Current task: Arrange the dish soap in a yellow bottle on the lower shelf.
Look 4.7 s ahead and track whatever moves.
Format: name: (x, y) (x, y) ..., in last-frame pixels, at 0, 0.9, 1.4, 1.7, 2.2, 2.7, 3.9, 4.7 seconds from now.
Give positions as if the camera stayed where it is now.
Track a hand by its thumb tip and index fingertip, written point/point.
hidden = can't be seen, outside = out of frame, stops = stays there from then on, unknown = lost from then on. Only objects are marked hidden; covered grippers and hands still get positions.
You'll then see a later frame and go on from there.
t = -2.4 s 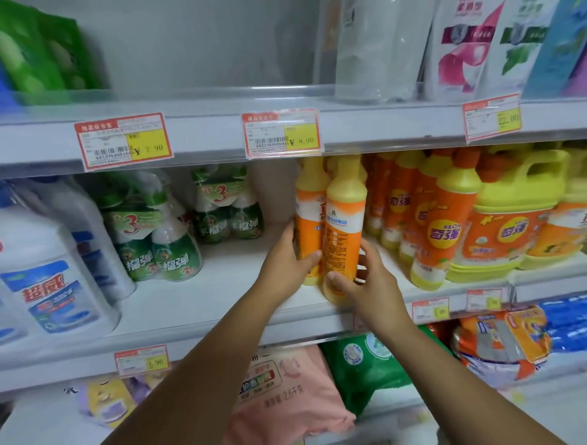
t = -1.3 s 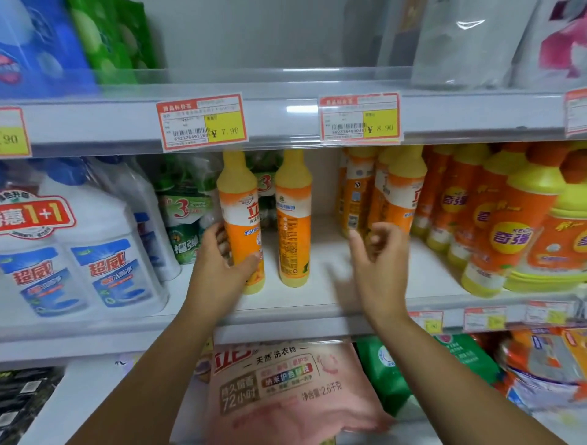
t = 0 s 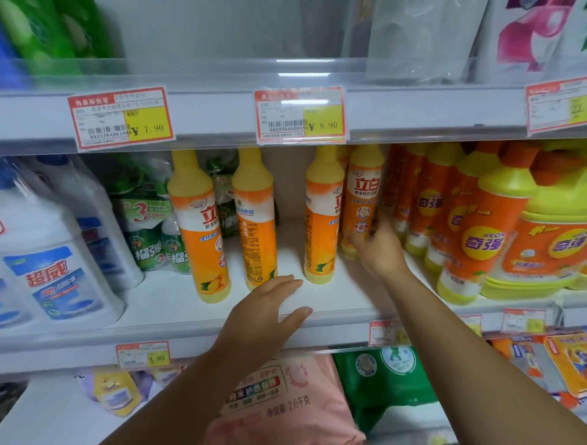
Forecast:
slim yellow dish soap bottle: (255, 220) (255, 220) (255, 220) (255, 220) (255, 220) (255, 220) (255, 221) (399, 224)
slim yellow dish soap bottle: (323, 216) (323, 216) (323, 216) (324, 214) (368, 201) (368, 198) stops
left hand: (308, 304)/(303, 271) (310, 309)/(300, 273) (310, 308)/(300, 273) (308, 311)/(300, 275) (301, 313)/(296, 278) (293, 314)/(290, 281) (214, 292)/(207, 282) (327, 224)/(312, 207)
right hand: (344, 231)/(362, 210) (359, 223)/(372, 209) (356, 222)/(371, 205) (313, 260)/(344, 217) (344, 237)/(371, 222) (351, 233)/(370, 213) (242, 267)/(256, 226) (374, 262)/(390, 229)

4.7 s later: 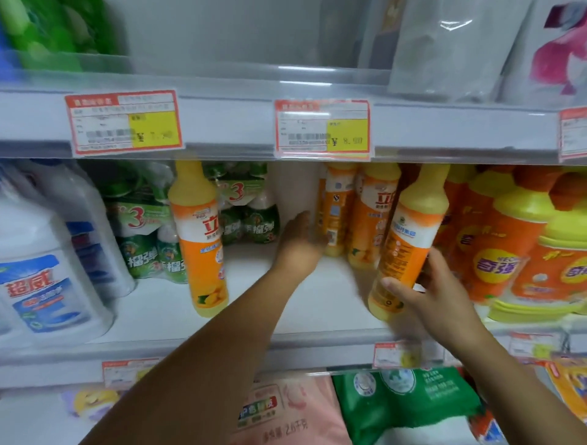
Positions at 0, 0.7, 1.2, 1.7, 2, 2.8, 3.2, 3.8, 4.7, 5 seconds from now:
slim yellow dish soap bottle: (200, 239) (200, 239) (200, 239) (200, 239) (200, 239) (200, 239) (199, 230) (333, 233) (348, 228) (350, 228)
slim yellow dish soap bottle: (409, 242) (407, 239) (405, 238) (399, 233) (400, 233) (394, 230) stops
left hand: (331, 237)/(315, 218) (349, 238)/(329, 227) (348, 243)/(325, 231) (335, 258)/(330, 250) (345, 257)/(324, 235) (256, 294)/(243, 276) (235, 286)/(199, 244) (348, 278)/(331, 245) (378, 269)/(341, 214) (379, 269)/(341, 214)
right hand: (381, 280)/(399, 247) (377, 277)/(405, 240) (377, 292)/(396, 253) (368, 285)/(400, 248) (367, 281)/(390, 251) (367, 272)/(413, 245) (354, 298)/(364, 274) (385, 297)/(418, 265) (371, 278)/(392, 241) (371, 278)/(392, 241)

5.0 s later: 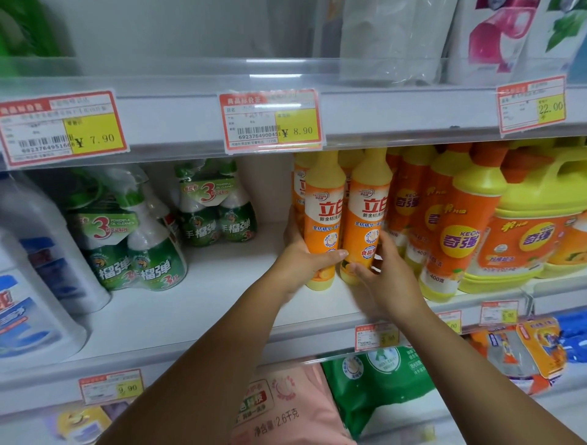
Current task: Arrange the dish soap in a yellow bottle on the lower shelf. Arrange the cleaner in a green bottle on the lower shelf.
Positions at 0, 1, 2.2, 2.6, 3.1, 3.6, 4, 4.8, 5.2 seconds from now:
green spray cleaner multipack: (215, 201) (215, 201) (229, 200) (216, 200) (213, 200) (187, 203) (113, 208) stops
green spray cleaner multipack: (127, 231) (127, 231) (127, 231) (127, 231) (127, 231) (127, 231) (111, 235) (212, 223) (223, 217)
left hand: (353, 255)/(313, 205) (283, 278)/(247, 235) (164, 290)/(156, 259) (154, 292)/(144, 259) (153, 290)/(142, 259) (144, 293)/(132, 260) (128, 305)/(111, 270) (224, 266)/(201, 238) (239, 258)/(215, 235)
right hand: (348, 264)/(365, 227) (358, 256)/(373, 232) (248, 221)/(278, 197) (201, 237)/(260, 212) (206, 231)/(267, 212) (200, 247)/(238, 208) (140, 277)/(157, 237) (266, 282)/(268, 257) (263, 289)/(267, 264)

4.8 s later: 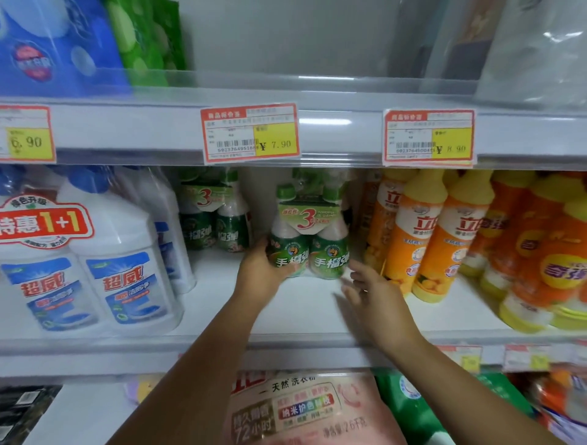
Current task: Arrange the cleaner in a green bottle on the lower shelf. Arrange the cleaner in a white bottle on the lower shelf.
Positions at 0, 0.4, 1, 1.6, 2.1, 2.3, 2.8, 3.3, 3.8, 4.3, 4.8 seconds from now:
green spray cleaner multipack: (309, 225) (321, 220) (294, 204) stops
green spray cleaner multipack: (211, 209) (211, 209) (211, 209) (217, 217) (310, 252) (323, 246) stops
white cleaner bottle twin pack: (73, 252) (73, 252) (73, 252) (73, 252) (73, 252) (73, 252) (73, 252) (89, 249) (101, 249) (97, 249) (92, 251)
white cleaner bottle twin pack: (165, 229) (165, 229) (165, 229) (165, 229) (165, 229) (165, 229) (165, 229) (165, 229) (172, 211) (177, 224) (205, 218)
left hand: (300, 267)/(278, 237) (314, 261)/(290, 236) (248, 272)/(231, 247) (214, 295)/(193, 259) (286, 300)/(272, 259) (302, 293)/(289, 259) (282, 286)/(264, 249) (72, 288)/(18, 255) (69, 285)/(51, 266) (66, 284)/(52, 266) (68, 288)/(23, 269)
right hand: (345, 287)/(346, 263) (342, 293)/(345, 270) (261, 271)/(267, 247) (219, 246)/(250, 226) (325, 290)/(346, 241) (339, 280)/(363, 241) (336, 278)/(359, 243) (128, 298)/(161, 251) (161, 254)/(171, 232) (175, 253)/(175, 240) (214, 247)/(229, 230)

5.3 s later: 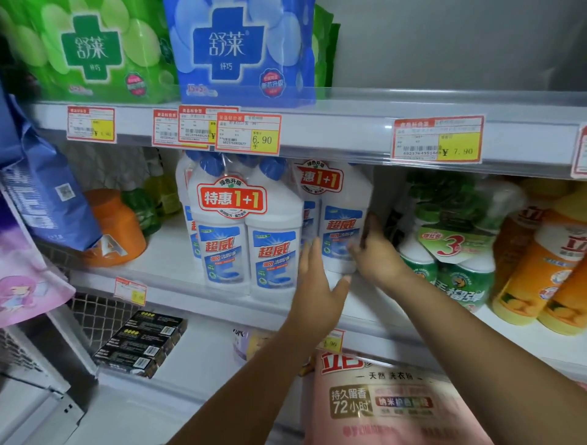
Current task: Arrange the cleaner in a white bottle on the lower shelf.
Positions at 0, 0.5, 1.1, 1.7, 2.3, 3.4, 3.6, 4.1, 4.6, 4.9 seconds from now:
white cleaner bottle twin pack: (245, 225) (245, 225) (245, 225) (245, 225) (278, 226) (345, 205) (345, 205) (323, 204) (323, 204) hidden
white cleaner bottle twin pack: (330, 211) (330, 206) (351, 198) (361, 198) (361, 198) hidden hidden hidden hidden hidden
white cleaner bottle twin pack: (185, 197) (185, 197) (185, 197) (185, 197) (185, 197) (185, 197) (185, 197) (223, 210) (285, 217) (336, 220)
left hand: (349, 273)/(314, 233) (359, 240)/(294, 215) (381, 223)/(317, 201) (362, 255)/(363, 223) (266, 273)/(252, 254) (333, 238)/(315, 222) (331, 238)/(314, 219) (217, 244)/(173, 215) (275, 248)/(255, 219) (316, 249)/(300, 221)
right hand: (346, 241)/(353, 219) (436, 289)/(430, 264) (437, 303)/(434, 277) (392, 291)/(388, 273) (309, 266)/(321, 238) (351, 267)/(361, 231) (350, 266)/(362, 230) (273, 259)/(290, 223) (299, 255)/(327, 219) (345, 261)/(368, 223)

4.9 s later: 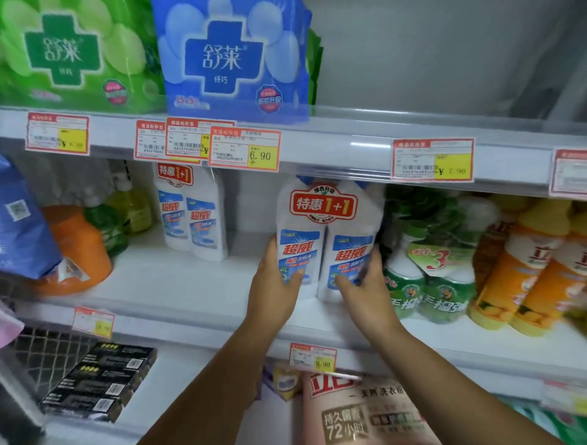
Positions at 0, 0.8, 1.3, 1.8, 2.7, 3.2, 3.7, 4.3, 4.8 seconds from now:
white cleaner bottle twin pack: (327, 236) (342, 231) (342, 231) (342, 231) (342, 231) hidden hidden hidden hidden
white cleaner bottle twin pack: (188, 205) (188, 205) (187, 204) (186, 203) (288, 249) (331, 251) stops
left hand: (305, 266)/(288, 237) (246, 243)/(214, 229) (200, 210)/(163, 192) (186, 197)/(174, 189) (273, 260)/(248, 242) (312, 265)/(287, 244) (313, 263)/(297, 247) (411, 329)/(411, 288) (428, 305)/(392, 256)
right hand: (335, 277)/(356, 238) (327, 298)/(336, 264) (280, 290)/(273, 271) (202, 229)/(220, 194) (316, 279)/(332, 235) (359, 281)/(377, 241) (353, 290)/(371, 248) (462, 302)/(482, 276) (444, 304)/(475, 263)

